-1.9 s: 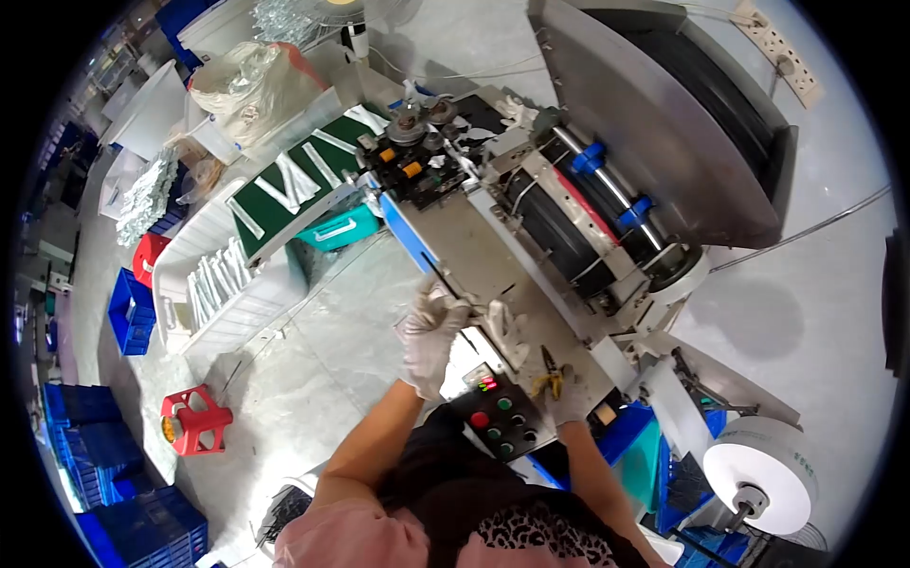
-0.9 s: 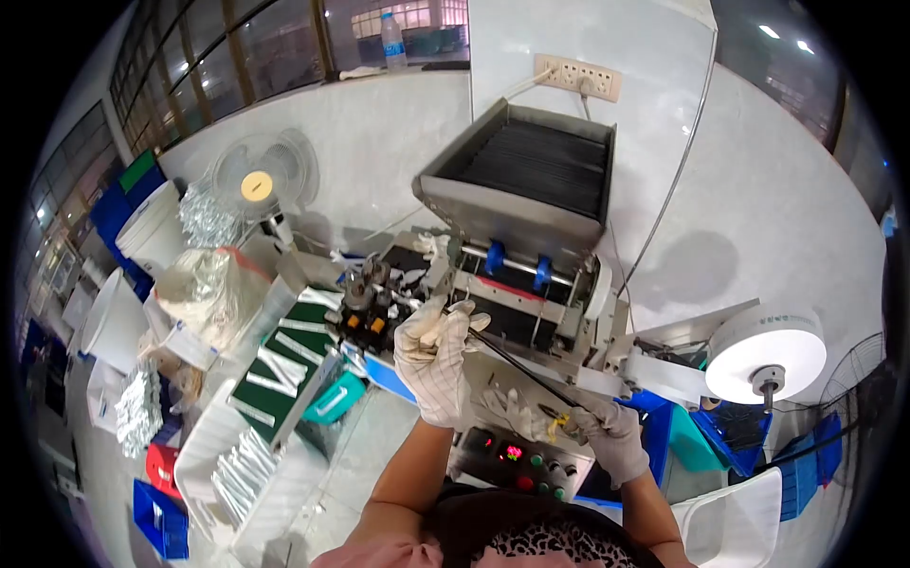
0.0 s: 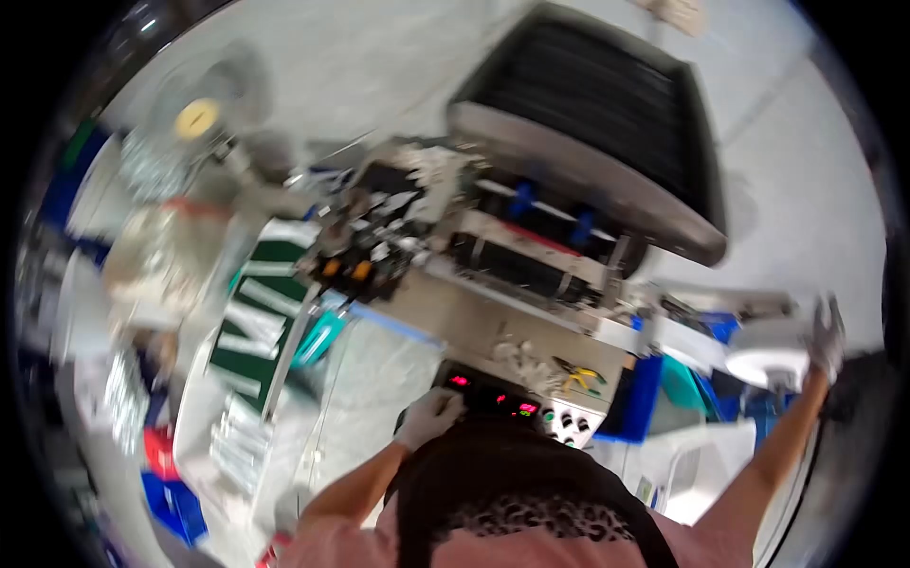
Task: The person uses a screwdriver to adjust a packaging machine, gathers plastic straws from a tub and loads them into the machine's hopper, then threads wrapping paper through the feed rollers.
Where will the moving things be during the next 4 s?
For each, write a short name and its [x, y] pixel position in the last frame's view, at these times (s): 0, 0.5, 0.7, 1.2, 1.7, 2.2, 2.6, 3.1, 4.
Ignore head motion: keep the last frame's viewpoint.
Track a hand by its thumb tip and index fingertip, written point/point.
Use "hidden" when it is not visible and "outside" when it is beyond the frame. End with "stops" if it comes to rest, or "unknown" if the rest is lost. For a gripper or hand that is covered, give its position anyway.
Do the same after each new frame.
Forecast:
left hand: [461, 403]/[458, 401] [512, 424]/[502, 416] [524, 426]/[512, 418] [528, 433]/[515, 424] [516, 456]/[501, 447] [493, 460]/[478, 452] [610, 454]/[616, 435] [744, 510]/[740, 500] [684, 504]/[689, 489]
right hand: [819, 303]/[829, 293] [809, 306]/[817, 320] [798, 310]/[809, 321] [787, 310]/[796, 319] [561, 415]/[562, 409] [545, 413]/[545, 411] [543, 426]/[545, 412] [539, 446]/[548, 426] [526, 440]/[531, 432]

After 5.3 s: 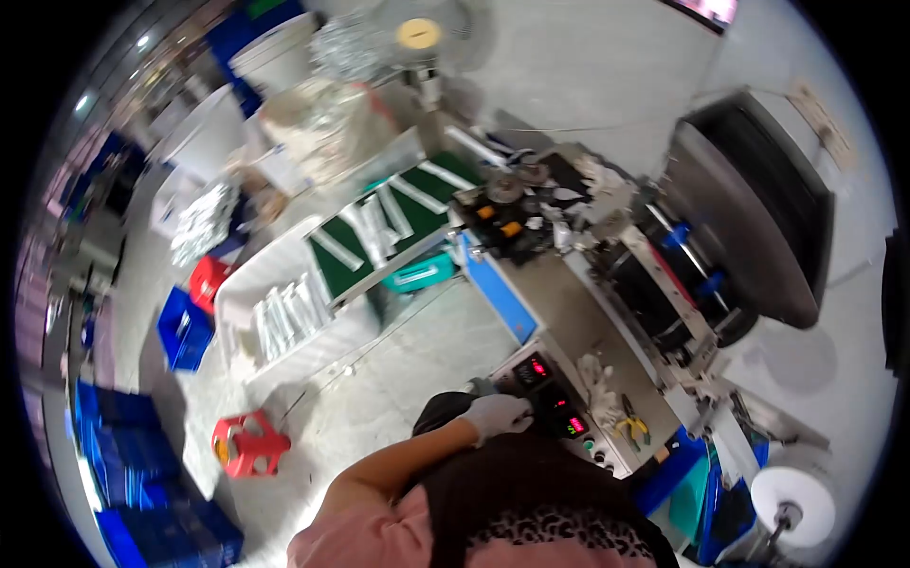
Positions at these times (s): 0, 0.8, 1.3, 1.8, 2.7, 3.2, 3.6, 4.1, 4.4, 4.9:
left hand: [529, 423]/[524, 416] [464, 426]/[466, 424] [402, 474]/[410, 471] [345, 538]/[367, 525] [392, 536]/[402, 528] [405, 538]/[405, 532] [379, 552]/[395, 547] [391, 545]/[397, 543] [390, 550]/[399, 548] [382, 550]/[394, 552]
right hand: [557, 449]/[561, 446] [618, 495]/[633, 497] [393, 500]/[408, 506] [326, 522]/[333, 536] [361, 556]/[359, 558] [366, 547]/[369, 562] [372, 553]/[368, 557] [370, 548]/[371, 562] [379, 549]/[374, 565] [373, 555]/[377, 554]

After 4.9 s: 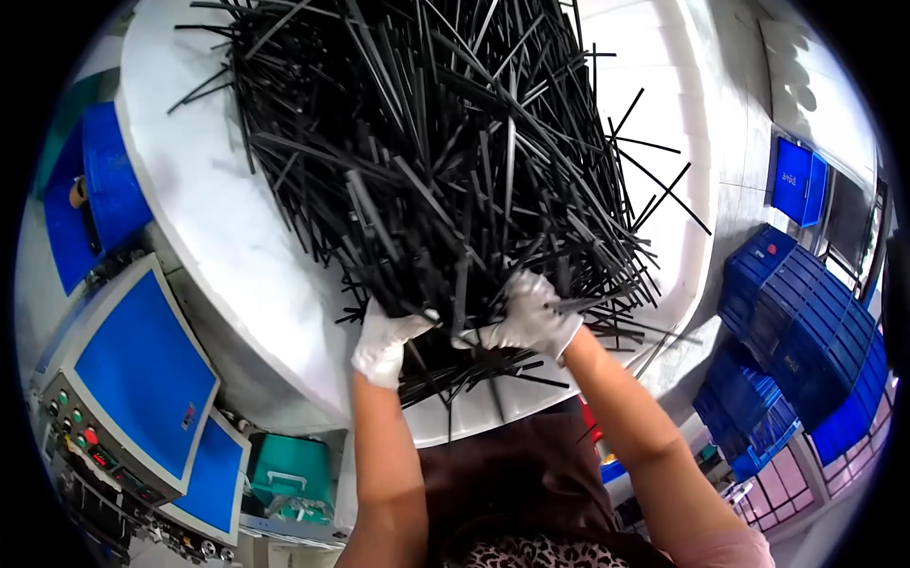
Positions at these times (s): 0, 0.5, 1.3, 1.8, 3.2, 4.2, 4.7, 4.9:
bundle of black straws: hidden hidden hidden hidden [492, 238] [468, 243] [535, 235] [527, 227]
left hand: [436, 312]/[421, 269] [377, 281]/[420, 280] [482, 316]/[424, 277] [432, 320]/[411, 294] [393, 273]/[427, 278] [486, 320]/[431, 249] [528, 302]/[406, 257] [520, 291]/[412, 245]
right hand: [461, 338]/[481, 272] [565, 356]/[576, 323] [586, 268]/[599, 213] [590, 325]/[621, 236] [593, 293]/[609, 214] [500, 281]/[546, 203] [614, 253]/[651, 210] [591, 247]/[612, 191]

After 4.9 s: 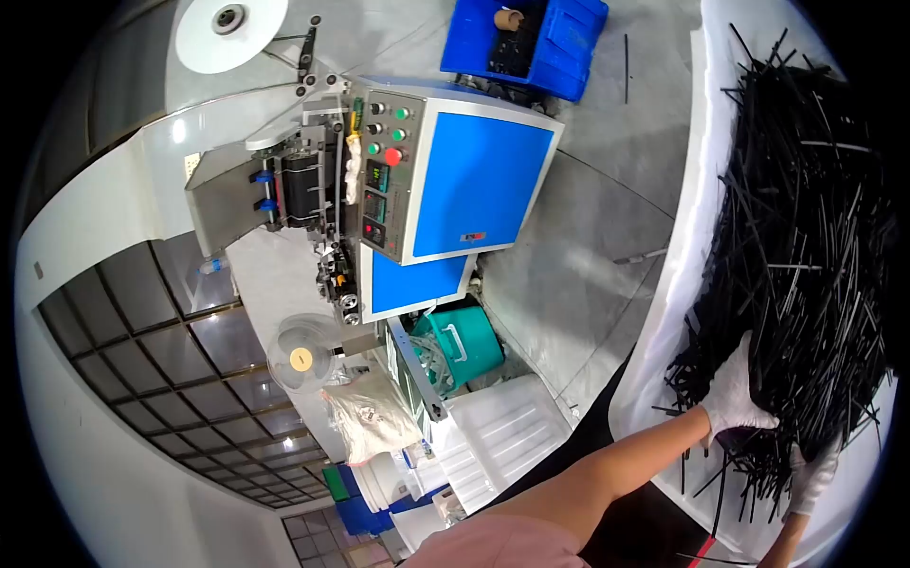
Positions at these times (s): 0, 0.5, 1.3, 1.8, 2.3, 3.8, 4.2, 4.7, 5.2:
bundle of black straws: [799, 390] [789, 373] [791, 378] [790, 374] [749, 340] [801, 339] [774, 358] [778, 359] [790, 366]
left hand: [768, 421]/[755, 327] [774, 403]/[788, 359] [781, 371]/[765, 391] [765, 396]/[774, 355] [690, 393]/[688, 350] [774, 394]/[790, 346] [723, 423]/[737, 396] [763, 387]/[758, 364] [765, 423]/[787, 356]
right hand: [802, 447]/[843, 424] [791, 431]/[828, 416] [783, 435]/[816, 399] [784, 425]/[830, 388] [768, 484]/[836, 405] [782, 401]/[807, 359] [753, 453]/[802, 377] [746, 412]/[807, 390] [762, 437]/[803, 380]

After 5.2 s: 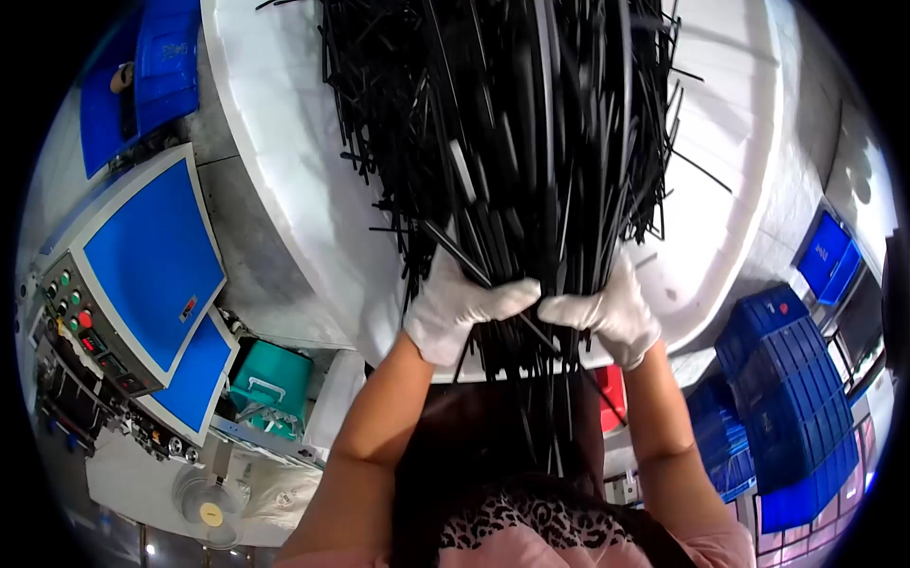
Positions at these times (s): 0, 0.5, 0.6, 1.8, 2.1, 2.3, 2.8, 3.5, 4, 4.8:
bundle of black straws: [529, 213] [555, 159] [525, 219] [546, 244] [557, 272] [647, 256] [477, 284] [618, 280] outside outside
left hand: [535, 297]/[518, 204] [534, 235]/[536, 146] [506, 285]/[510, 207] [517, 294]/[531, 231] [534, 321]/[539, 252] [672, 275]/[661, 235] [467, 316]/[506, 264] [627, 323]/[630, 255] outside outside
right hand: [543, 312]/[564, 208] [516, 263]/[565, 172] [492, 313]/[526, 232] [504, 297]/[541, 248] [518, 318]/[540, 274] [642, 266]/[642, 239] [420, 311]/[425, 283] [582, 309]/[599, 272] outside/[643, 545] outside

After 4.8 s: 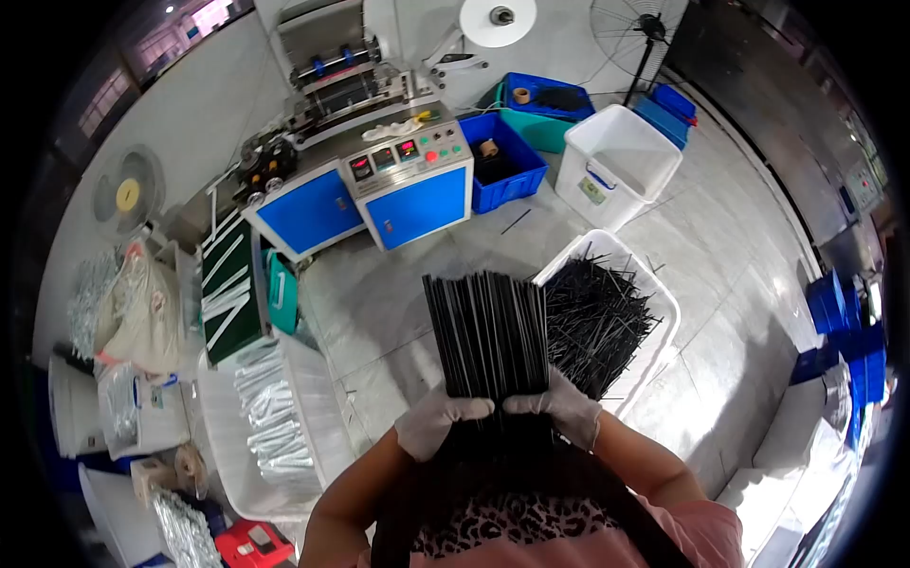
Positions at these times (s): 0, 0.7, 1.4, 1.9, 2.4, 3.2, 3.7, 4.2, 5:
bundle of black straws: [492, 362] [405, 289] [339, 149] outside [311, 6] [311, 13] [312, 16] [317, 13] [310, 17]
left hand: [486, 396]/[499, 391] [389, 327]/[399, 300] [339, 149]/[346, 147] outside [336, 1]/[335, 6] [307, 18]/[292, 14] [301, 13]/[297, 8] [303, 14]/[300, 8] [303, 10]/[291, 23]
right hand: [507, 406]/[503, 356] [443, 292]/[424, 280] [336, 145]/[343, 149] outside [309, 11]/[300, 6] [317, 14]/[304, 10] [300, 17]/[287, 22] [314, 8]/[326, 9] [317, 11]/[310, 7]

